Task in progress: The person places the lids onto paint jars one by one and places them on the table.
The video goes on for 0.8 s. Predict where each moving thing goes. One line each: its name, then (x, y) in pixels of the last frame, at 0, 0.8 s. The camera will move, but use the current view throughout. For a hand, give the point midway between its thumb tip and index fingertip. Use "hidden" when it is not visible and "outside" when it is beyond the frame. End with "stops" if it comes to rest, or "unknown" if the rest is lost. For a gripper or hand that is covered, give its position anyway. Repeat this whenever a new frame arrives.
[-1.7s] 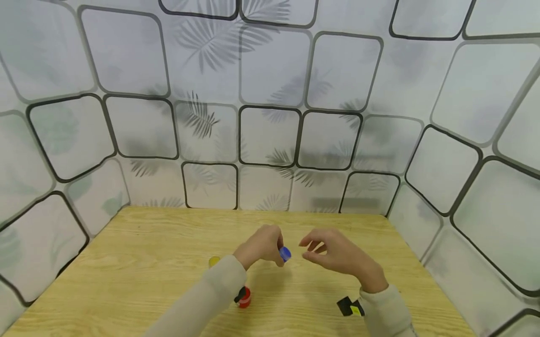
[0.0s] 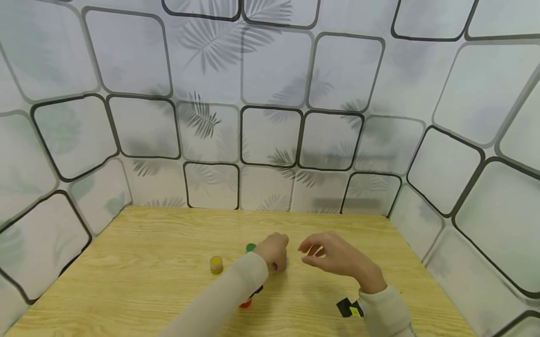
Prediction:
left hand: (280, 260) (274, 237)

